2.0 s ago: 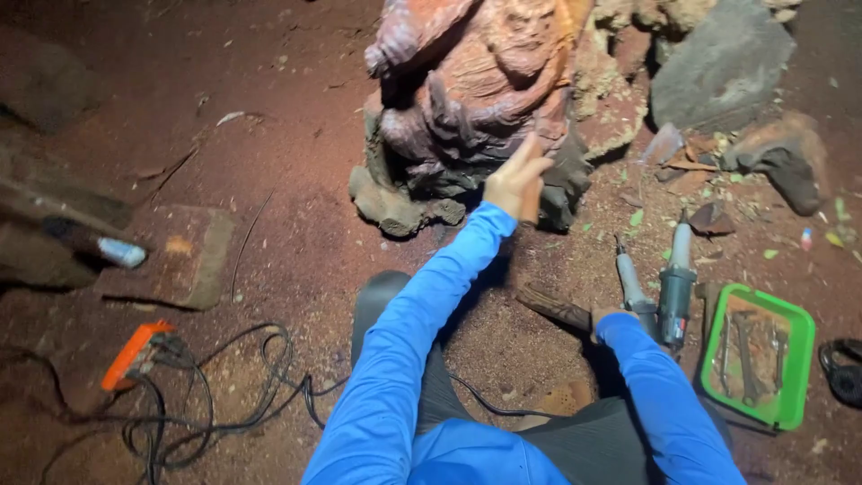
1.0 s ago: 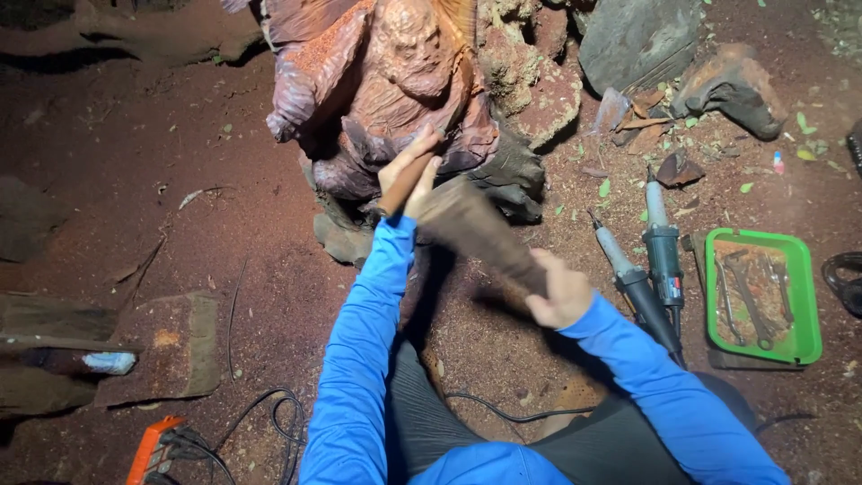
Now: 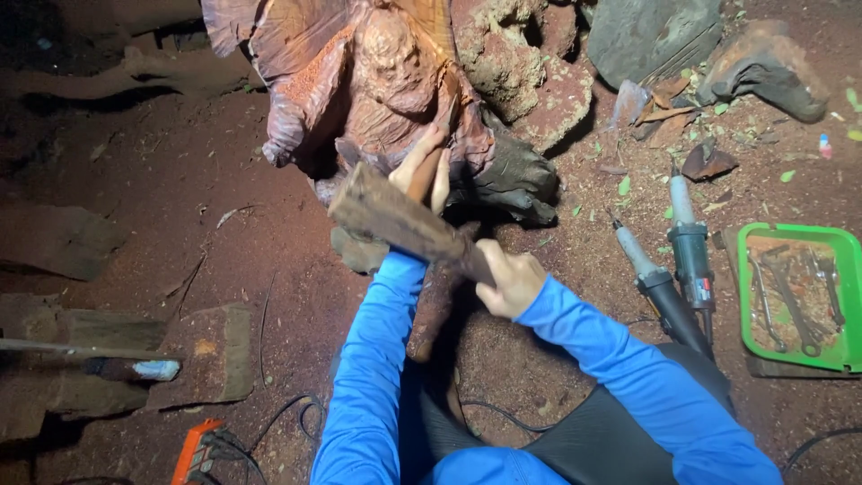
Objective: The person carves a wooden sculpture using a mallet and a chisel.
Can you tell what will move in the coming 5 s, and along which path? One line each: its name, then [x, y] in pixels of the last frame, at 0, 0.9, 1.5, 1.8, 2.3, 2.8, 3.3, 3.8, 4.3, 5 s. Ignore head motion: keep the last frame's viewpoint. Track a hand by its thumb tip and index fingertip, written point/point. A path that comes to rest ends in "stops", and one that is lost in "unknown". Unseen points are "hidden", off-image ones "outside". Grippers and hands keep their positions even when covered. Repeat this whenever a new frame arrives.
wooden-handled chisel: [431, 156] [378, 200] [434, 147] [448, 152] [452, 153] [470, 145] [472, 163] [487, 143] [494, 139] [513, 152]
wooden club mallet: [418, 230] [595, 191] [455, 313] [451, 276] [455, 259] [504, 224] [536, 223] [611, 237] [651, 232] [637, 185]
left hand: [450, 151]/[451, 140] [400, 173]/[396, 158] [448, 135]/[453, 127] [464, 143]/[464, 132] [467, 139]/[466, 128] [485, 133]/[478, 126] [496, 144]/[490, 155] [516, 129]/[513, 141] [524, 128]/[520, 136] [568, 161]/[546, 162]
right hand: [479, 285]/[476, 246] [565, 243]/[597, 226] [513, 323]/[503, 296] [516, 272]/[505, 250] [512, 268]/[506, 245] [543, 245]/[544, 230] [565, 248]/[573, 228] [555, 218]/[571, 232] [596, 223]/[616, 226] [597, 228]/[612, 207]

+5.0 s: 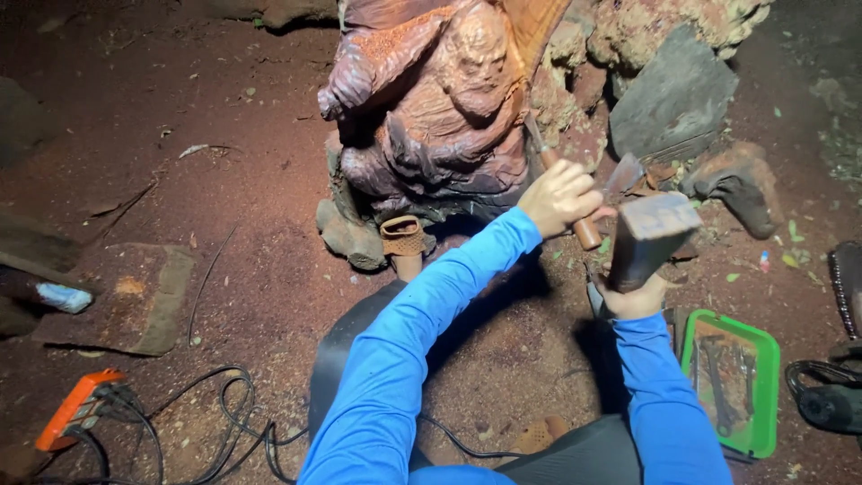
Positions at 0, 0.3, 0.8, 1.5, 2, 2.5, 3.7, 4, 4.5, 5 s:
wooden-handled chisel: [560, 181] [549, 165] [546, 162] [550, 158] [558, 162] [535, 170] [541, 151] [543, 150] [549, 142] [560, 200]
wooden club mallet: [644, 247] [629, 269] [616, 305] [585, 248] [640, 246] [591, 305] [613, 238] [598, 240] [591, 237] [644, 245]
left hand: [612, 206]/[588, 200] [603, 188]/[571, 187] [597, 179]/[568, 185] [598, 162]/[574, 167] [606, 185]/[591, 180] [577, 191]/[553, 191] [583, 163]/[562, 170] [586, 161]/[566, 165] [594, 150]/[572, 157] [599, 217]/[589, 206]
right hand: [596, 274]/[615, 259] [574, 268]/[619, 255] [579, 254]/[593, 264] [588, 278]/[596, 260] [593, 266]/[607, 265] [580, 265]/[593, 261] [587, 268]/[605, 264] [586, 272]/[605, 268] [584, 259]/[603, 253] [597, 266]/[624, 256]

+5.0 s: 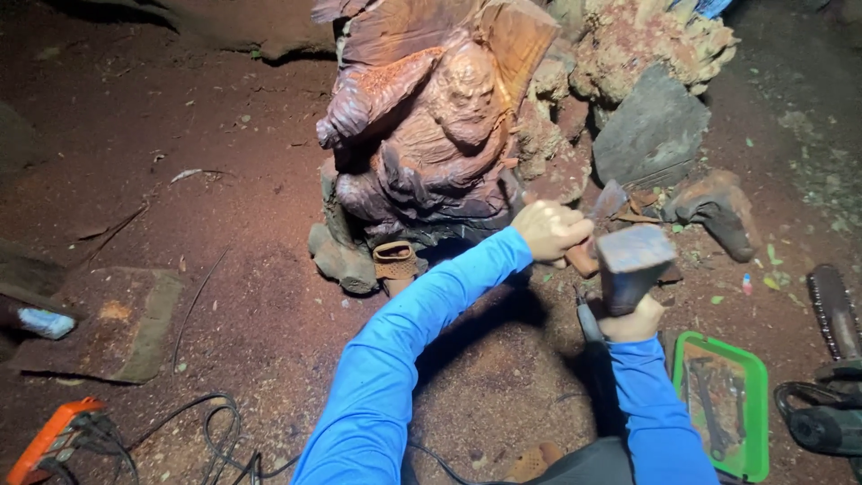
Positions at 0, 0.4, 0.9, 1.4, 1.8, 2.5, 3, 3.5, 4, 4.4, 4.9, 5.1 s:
wooden-handled chisel: [548, 229] [550, 203] [547, 196] [538, 188] [534, 187] [553, 194] [547, 189] [541, 187] [532, 178] [549, 206] [535, 193] [538, 195]
wooden club mallet: [630, 272] [635, 279] [655, 323] [609, 251] [656, 323] [641, 256] [610, 250] [663, 339] [593, 248] [623, 247] [603, 251] [608, 269]
left hand: [586, 245]/[576, 235] [588, 215]/[580, 206] [589, 189]/[574, 198] [575, 181]/[560, 190] [572, 179]/[557, 188] [595, 199]/[578, 201] [591, 191]/[573, 192] [582, 185]/[567, 191] [568, 167]/[555, 177] [585, 212]/[575, 212] [573, 196]/[560, 196] [576, 195]/[564, 199]
right hand: [586, 293]/[612, 283] [583, 296]/[602, 289] [582, 294]/[588, 285] [575, 294]/[597, 287] [590, 299]/[601, 286] [598, 296]/[617, 298] [580, 289]/[599, 289] [580, 302]/[597, 287] [574, 297]/[599, 286] [582, 293]/[602, 294] [581, 296]/[600, 289] [587, 312]/[598, 308]

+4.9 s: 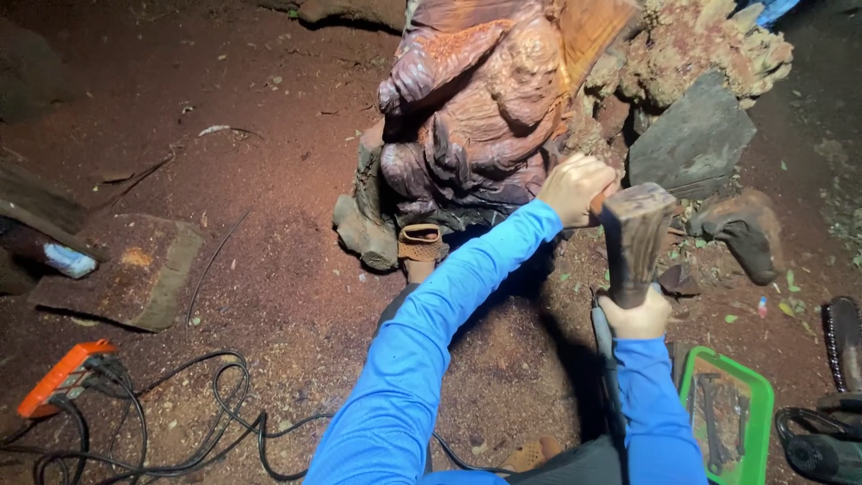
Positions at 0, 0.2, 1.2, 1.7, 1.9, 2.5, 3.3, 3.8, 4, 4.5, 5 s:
wooden-handled chisel: [579, 183] [583, 186] [617, 207] [600, 206] [608, 195] [623, 202] [600, 181] [595, 193] [592, 199] [588, 189] [580, 212]
wooden club mallet: [633, 252] [637, 270] [720, 287] [717, 284] [717, 287] [710, 285] [670, 291] [615, 273] [652, 281] [643, 301] [633, 294]
left hand: [619, 191]/[605, 190] [623, 190]/[609, 193] [659, 217]/[655, 214] [642, 218]/[633, 214] [653, 223]/[636, 217] [667, 219]/[658, 217] [624, 208]/[626, 189] [622, 194]/[621, 193] [617, 229]/[623, 211] [619, 203]/[616, 202] [610, 226]/[606, 228]
right hand: [605, 294]/[624, 290] [609, 310]/[620, 307] [668, 293]/[667, 294] [673, 290]/[669, 292] [673, 290]/[668, 293] [656, 291]/[659, 289] [622, 269]/[635, 284] [574, 276]/[592, 281] [613, 277]/[616, 283] [606, 283]/[613, 298] [598, 285]/[603, 295]

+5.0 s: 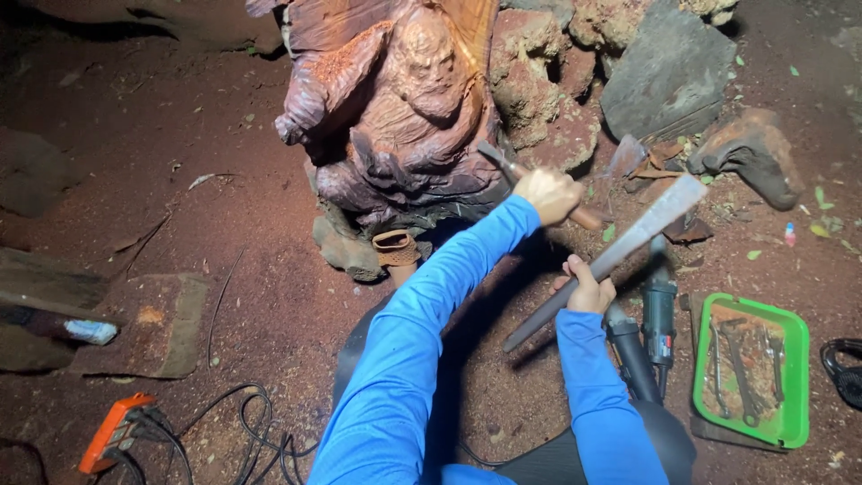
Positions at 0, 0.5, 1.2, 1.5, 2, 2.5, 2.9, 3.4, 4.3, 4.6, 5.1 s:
wooden-handled chisel: [540, 186] [533, 175] [513, 194] [511, 194] [509, 193] [512, 210] [504, 208] [502, 206] [496, 210] [503, 220] [490, 216]
wooden club mallet: [609, 260] [594, 274] [575, 281] [543, 284] [553, 298] [548, 289] [548, 301] [548, 308] [531, 295] [532, 304] [533, 303]
left hand: [573, 194]/[569, 196] [561, 189]/[560, 183] [541, 227]/[543, 203] [537, 223]/[538, 201] [538, 205]/[536, 201] [548, 215]/[545, 213] [537, 222]/[535, 219] [534, 217]/[532, 213] [528, 227]/[523, 225] [534, 241]/[529, 236] [514, 244]/[515, 232]
right hand: [570, 258]/[580, 266] [554, 268]/[574, 277] [542, 278]/[547, 289] [497, 290]/[512, 292] [521, 281]/[530, 290] [521, 282]/[530, 294] [525, 291]/[529, 305] [529, 296]/[527, 307] [492, 299]/[503, 305] [502, 303]/[519, 312] [499, 304]/[506, 311]

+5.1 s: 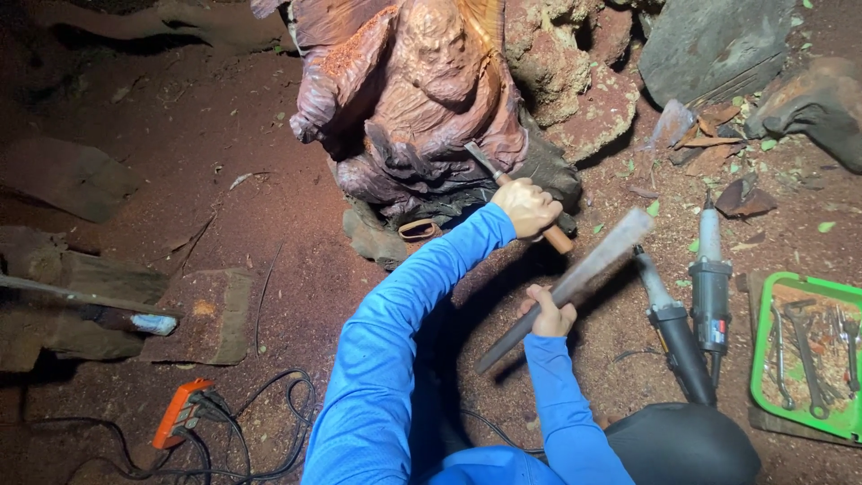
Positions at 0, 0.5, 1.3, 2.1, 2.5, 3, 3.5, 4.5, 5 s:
wooden-handled chisel: [519, 197] [513, 197] [518, 187] [515, 194] [497, 202] [575, 193] [547, 126] [542, 117] [558, 127]
wooden club mallet: [567, 286] [576, 299] [591, 296] [591, 322] [548, 287] [618, 285] [762, 211] [747, 126] [757, 136]
left hand: [545, 225]/[546, 212] [536, 225]/[539, 211] [559, 198]/[550, 199] [558, 208]/[543, 206] [537, 220]/[521, 222] [606, 220]/[614, 192] [590, 132]/[573, 109] [591, 118]/[564, 107] [605, 133]/[580, 117]
right hand: [531, 287]/[538, 294] [527, 296]/[549, 305] [541, 291]/[553, 297] [529, 301]/[549, 304] [513, 301]/[522, 298] [563, 290]/[616, 279] [684, 233]/[692, 240] [694, 187]/[705, 167] [697, 195]/[705, 178]

